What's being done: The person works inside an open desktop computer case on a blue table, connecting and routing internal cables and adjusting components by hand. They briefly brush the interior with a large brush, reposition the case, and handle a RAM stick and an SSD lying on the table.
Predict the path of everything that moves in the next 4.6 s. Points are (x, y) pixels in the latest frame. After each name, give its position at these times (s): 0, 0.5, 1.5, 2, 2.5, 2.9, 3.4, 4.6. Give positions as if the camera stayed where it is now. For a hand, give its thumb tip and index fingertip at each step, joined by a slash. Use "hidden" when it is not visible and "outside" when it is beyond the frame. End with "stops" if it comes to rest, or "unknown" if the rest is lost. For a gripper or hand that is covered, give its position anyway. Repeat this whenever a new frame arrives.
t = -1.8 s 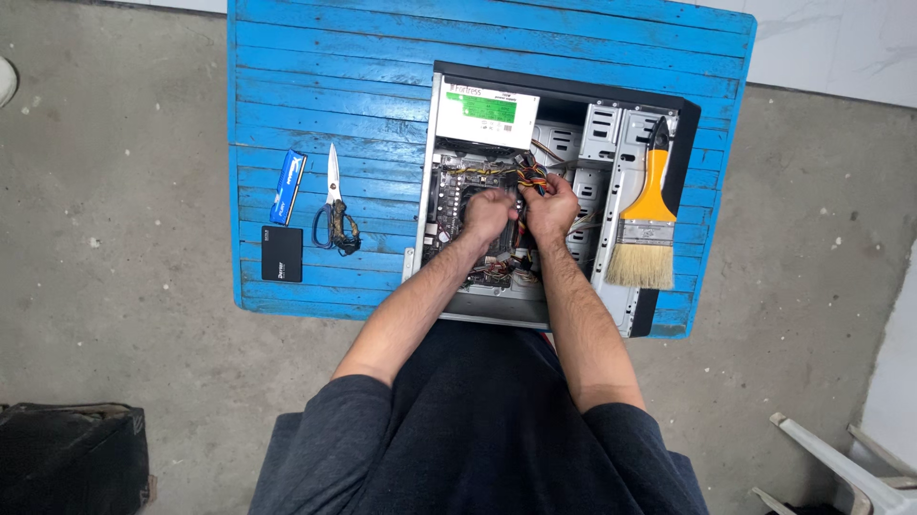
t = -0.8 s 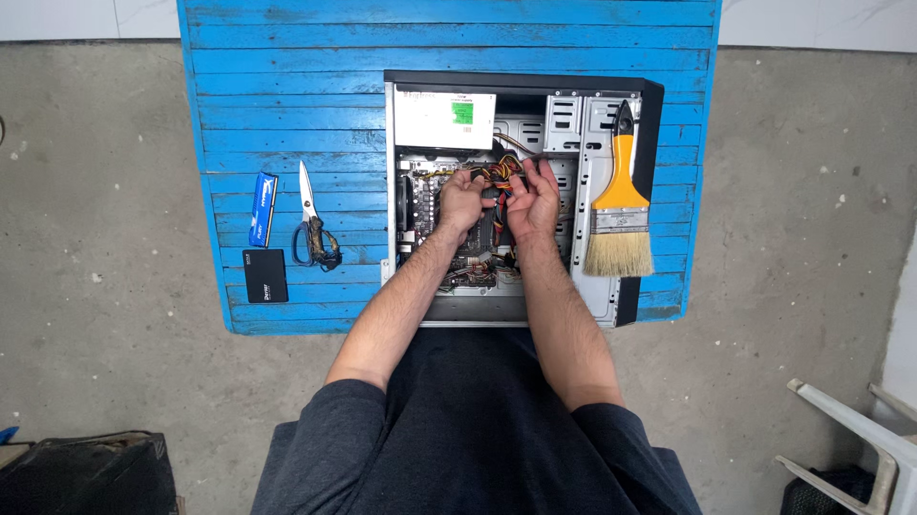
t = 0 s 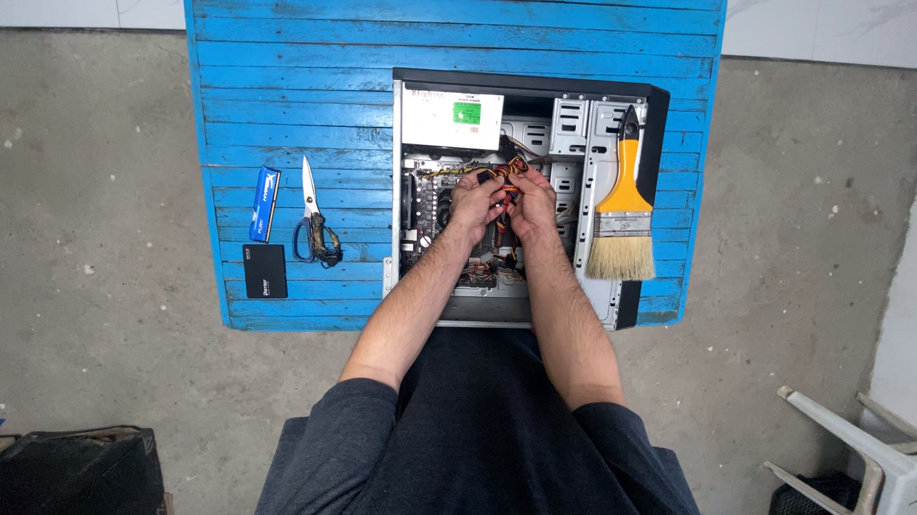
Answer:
right hand: (514, 172)/(515, 163) (518, 158)/(515, 159) (526, 160)/(520, 161) (524, 168)/(515, 170) (505, 164)/(507, 154) (536, 170)/(528, 176) (546, 171)/(537, 172) (520, 178)/(525, 175)

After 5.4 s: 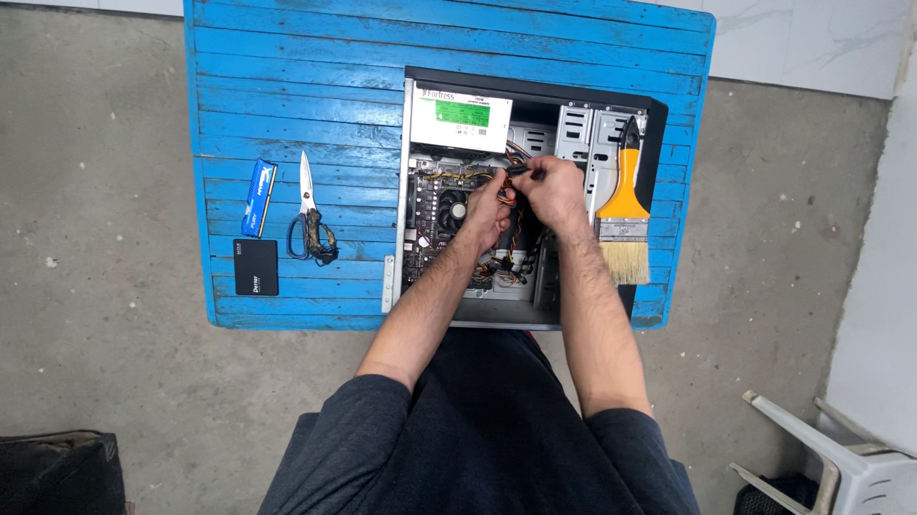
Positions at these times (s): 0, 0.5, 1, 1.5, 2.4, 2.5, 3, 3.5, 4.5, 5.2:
right hand: (517, 177)/(527, 166) (516, 179)/(520, 173) (505, 171)/(509, 165) (525, 178)/(517, 166) (523, 168)/(525, 162) (522, 167)/(523, 164) (516, 173)/(503, 138) (524, 161)/(515, 169) stops

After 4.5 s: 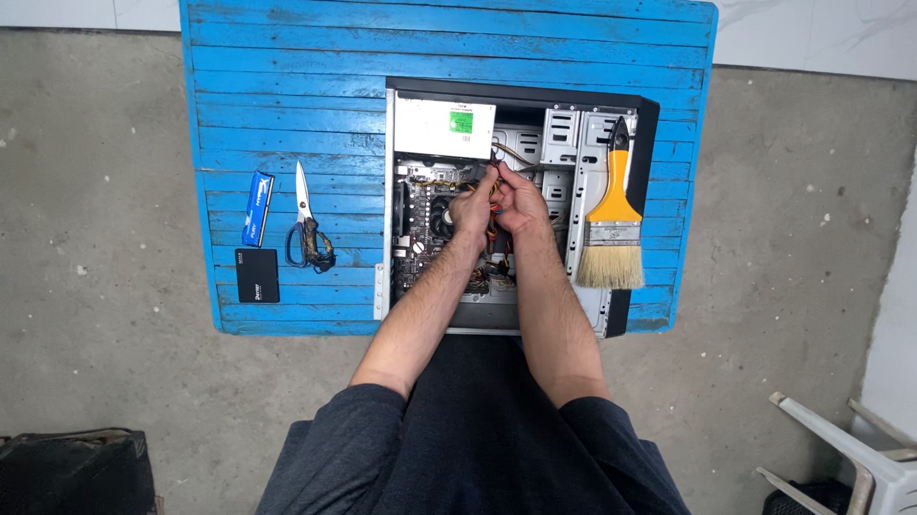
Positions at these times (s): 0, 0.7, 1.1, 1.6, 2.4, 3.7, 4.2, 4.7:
left hand: (493, 170)/(491, 194) (493, 171)/(483, 194) (493, 184)/(485, 197) (493, 178)/(484, 196) (482, 175)/(483, 194) (491, 194)/(494, 195) (491, 192)/(482, 201) (507, 185)/(499, 193)
right hand: (504, 167)/(499, 168) (516, 168)/(504, 170) (493, 169)/(492, 172) (508, 169)/(494, 172) (513, 188)/(499, 187) (507, 196)/(497, 197) (519, 198)/(512, 203) (512, 197)/(509, 194)

